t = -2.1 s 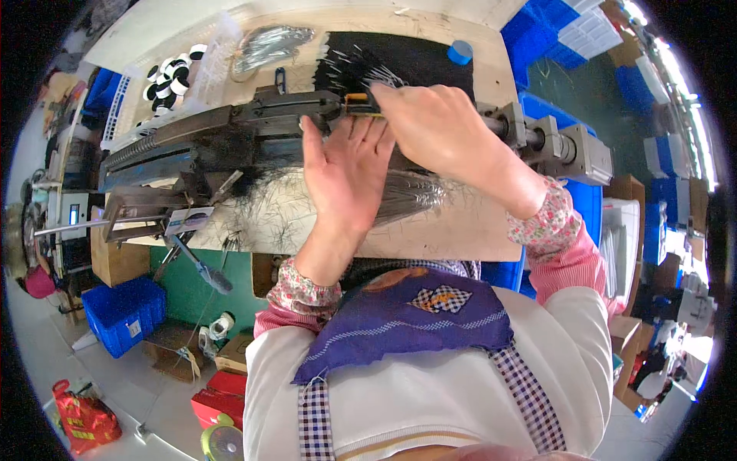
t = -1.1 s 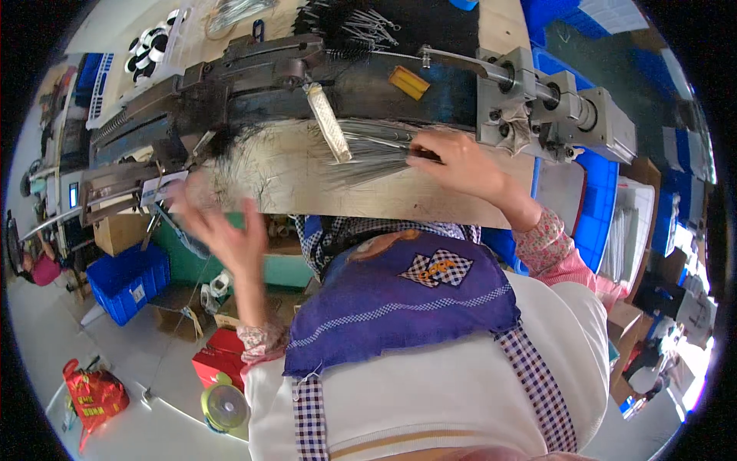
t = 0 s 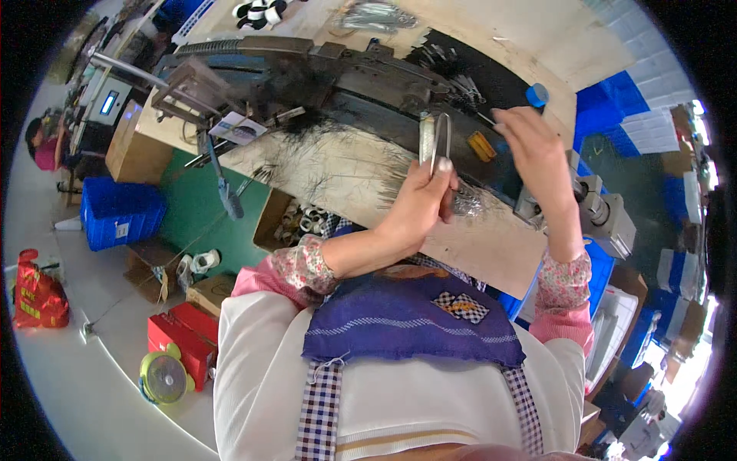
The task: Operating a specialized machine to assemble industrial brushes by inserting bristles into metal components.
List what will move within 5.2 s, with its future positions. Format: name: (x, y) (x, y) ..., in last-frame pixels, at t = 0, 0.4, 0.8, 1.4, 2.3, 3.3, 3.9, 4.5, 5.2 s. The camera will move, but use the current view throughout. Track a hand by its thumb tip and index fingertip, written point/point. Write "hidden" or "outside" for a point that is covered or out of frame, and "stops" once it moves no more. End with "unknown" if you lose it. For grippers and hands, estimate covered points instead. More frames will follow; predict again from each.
yellow bristle holder: (481, 146) (481, 146) (481, 146) (481, 146) (468, 162) (529, 104) (463, 100) (456, 98) (455, 102)
small grey metal plate: (475, 158) (476, 136) (463, 118) (444, 92) (467, 151) (518, 87) (481, 80) (464, 98) (456, 85)
silver clamp lever: (427, 137) (341, 108) stops
wire brush stem: (442, 138) (267, 113) (490, 132) (434, 89) (450, 119) (465, 109) (478, 113) stops
left hand: (446, 169)/(450, 188) (293, 130)/(313, 137) (493, 140)/(473, 147) (364, 97)/(400, 121) (271, 131)/(285, 135) (457, 103)/(464, 120) (450, 94)/(480, 113) (407, 91)/(460, 98) (407, 82)/(462, 97)
right hand: (511, 129)/(506, 114) (493, 137)/(490, 126) (501, 126)/(505, 111) (435, 97)/(438, 88) (479, 163)/(483, 155) (535, 110)/(529, 93) (469, 94)/(457, 89) (480, 104)/(477, 95) (473, 91)/(471, 78)

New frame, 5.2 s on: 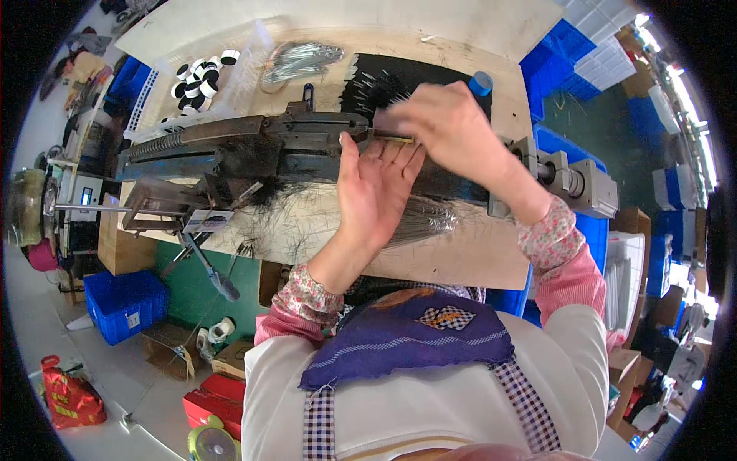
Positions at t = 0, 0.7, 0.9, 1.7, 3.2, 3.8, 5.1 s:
yellow bristle holder: (393, 137) (387, 134) (402, 144) (431, 164) (431, 164) (431, 164) (462, 222)
small grey metal plate: (388, 121) hidden hidden hidden hidden (409, 125) (471, 208)
blue-handled bending lever: (219, 280) (219, 280) (219, 280) (185, 286) (219, 280) stops
wire brush stem: hidden hidden hidden hidden (452, 170) (397, 130) (410, 140)
left hand: (341, 133)/(400, 126) (348, 129)/(387, 134) (379, 141)/(396, 140) (197, 286)/(161, 285) (431, 186)/(431, 191) (353, 171)/(366, 167) (376, 173)/(385, 189)
right hand: (407, 120)/(401, 107) (419, 144)/(411, 124) (442, 185)/(441, 168) (378, 222)/(373, 208) (432, 92)/(427, 77) (393, 130)/(390, 118) (459, 213)/(466, 202)

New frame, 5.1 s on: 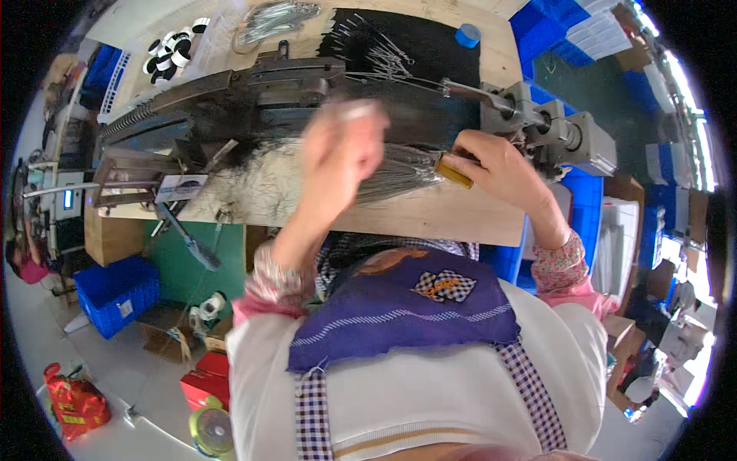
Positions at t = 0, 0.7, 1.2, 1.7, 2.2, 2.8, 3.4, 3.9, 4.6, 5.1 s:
yellow bristle holder: (454, 172) (387, 78) (374, 77) (375, 80) (375, 73) (373, 72) (377, 82) (363, 68) (419, 122) (419, 122)
small grey metal plate: (463, 154) (392, 61) (385, 66) (377, 71) (380, 66) (374, 65) (367, 68) (403, 124) (436, 186) (565, 139)
blue-handled bending lever: (198, 250) (198, 250) (198, 250) (198, 250) (198, 250) (198, 250) (198, 250) (198, 250) (198, 250) (171, 221)
wire brush stem: hidden hidden hidden hidden hidden hidden hidden hidden (411, 170) (504, 151)
left hand: (357, 113)/(368, 131) (380, 79)/(394, 92) (328, 67)/(396, 65) (317, 85)/(381, 72) (318, 75)/(379, 75) (319, 78)/(376, 69) (316, 83)/(375, 77) (317, 72)/(365, 78) (290, 206)/(265, 175) (218, 223)/(176, 224)
right hand: (450, 160)/(457, 148) (401, 73)/(381, 63) (410, 44)/(402, 30) (400, 71)/(390, 61) (408, 70)/(398, 64) (396, 69)/(386, 60) (390, 69)/(382, 56) (391, 87)/(390, 68) (445, 189)/(441, 175) (545, 130)/(540, 127)

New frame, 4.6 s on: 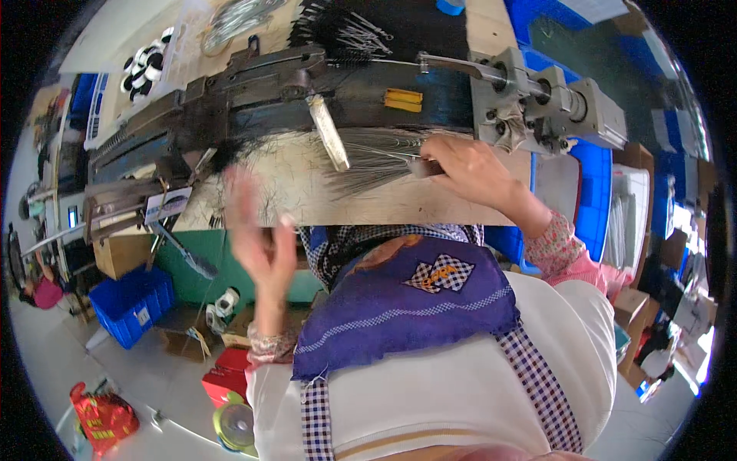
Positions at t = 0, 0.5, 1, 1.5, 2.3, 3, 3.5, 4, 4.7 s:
yellow bristle holder: (403, 100) (403, 100) (403, 100) (403, 100) (403, 100) (403, 100) (401, 85) (452, 172) (353, 56)
small grey metal plate: (427, 168) (569, 109) (476, 90) (383, 88) (358, 44) (321, 62) (395, 105) (463, 158) (362, 16)
silver clamp lever: (328, 133) (328, 133) (328, 133) (328, 133) (328, 133) (298, 127) (290, 132) stops
blue-handled bending lever: (196, 262) (161, 243) (187, 267) stops
wire brush stem: (397, 154) (498, 126) (304, 137) (164, 169) (322, 55) (306, 63) (350, 59) (350, 59) (343, 59)
left hand: (270, 214)/(237, 188) (207, 236)/(166, 246) (317, 164)/(331, 163) (189, 183)/(196, 152) (287, 84)/(286, 69) (327, 123)/(308, 112) (198, 167)/(215, 164) (390, 64)/(397, 85) (333, 63)/(365, 72)
right hand: (438, 171)/(431, 156) (544, 99)/(538, 95) (422, 57)/(414, 45) (399, 78)/(391, 68) (340, 49)/(335, 39) (316, 69)/(316, 60) (405, 75)/(414, 71) (452, 163)/(461, 150) (357, 37)/(348, 34)

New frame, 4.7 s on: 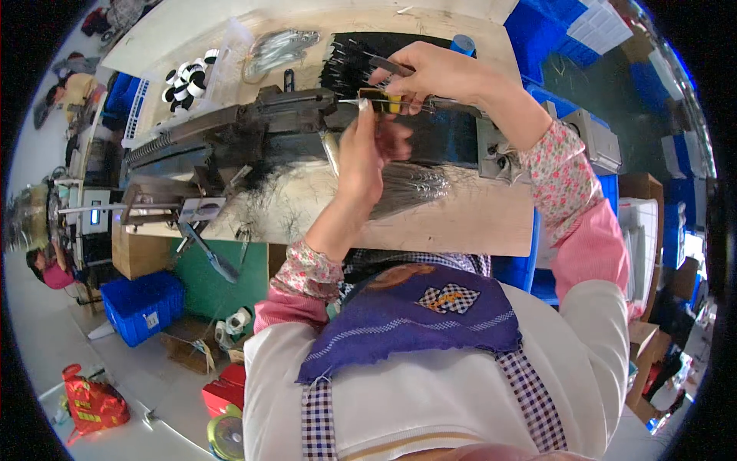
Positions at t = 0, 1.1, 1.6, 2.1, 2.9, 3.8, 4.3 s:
yellow bristle holder: (382, 100) (364, 102) (364, 99) (357, 99) (417, 126) stops
small grey metal plate: (390, 67) (370, 96) (364, 62) (402, 128) (435, 198) (484, 105) (402, 119)
silver clamp lever: (330, 152) (330, 152) (330, 152) (330, 152) (330, 152) (330, 152) (323, 134)
wire brush stem: (374, 103) hidden hidden hidden (400, 103) (400, 103) (383, 102)
wire brush stem: hidden hidden hidden hidden (403, 183) (343, 152) (268, 121)
left hand: (365, 106)/(391, 115) (322, 110)/(377, 102) (306, 111)/(366, 101) (316, 103)/(359, 110) (247, 233)/(209, 220) (326, 191)/(336, 191) (309, 153)/(328, 166)
right hand: (386, 85)/(379, 81) (400, 96)/(388, 92) (389, 63)/(379, 59) (399, 119)/(385, 102) (437, 202)/(431, 194) (457, 102)/(449, 90) (421, 116)/(415, 107)

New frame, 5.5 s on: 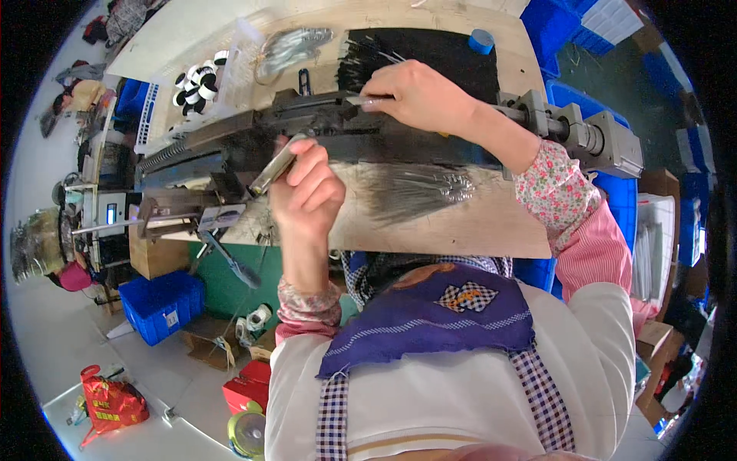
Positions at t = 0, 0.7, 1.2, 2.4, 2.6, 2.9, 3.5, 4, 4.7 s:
yellow bristle holder: hidden (439, 117) (499, 159) (391, 105) (386, 108) (385, 108) (385, 101) stops
small grey metal plate: (374, 101) (437, 112) (513, 145) (421, 50) (385, 98) (377, 100) (388, 80) (387, 96) (384, 95)
silver clamp lever: (276, 165) (348, 169) (348, 169) hidden hidden hidden hidden hidden hidden
wire brush stem: (359, 99) (401, 106) (401, 106) (401, 106) (401, 106) (401, 106) (401, 106) hidden hidden
left hand: (281, 140)/(293, 140) (249, 188)/(268, 188) (450, 121)/(456, 140) (338, 103)/(402, 89) (338, 116)/(400, 96) (333, 118)/(392, 100) (326, 118)/(385, 97) (329, 117)/(385, 99) (330, 122)/(384, 108)
right hand: (368, 104)/(368, 92) (453, 115)/(450, 105) (502, 152)/(509, 140) (435, 69)/(419, 45) (416, 107)/(395, 89) (401, 101)/(388, 92) (414, 83)/(400, 72) (412, 95)/(397, 88) (406, 95)/(392, 89)

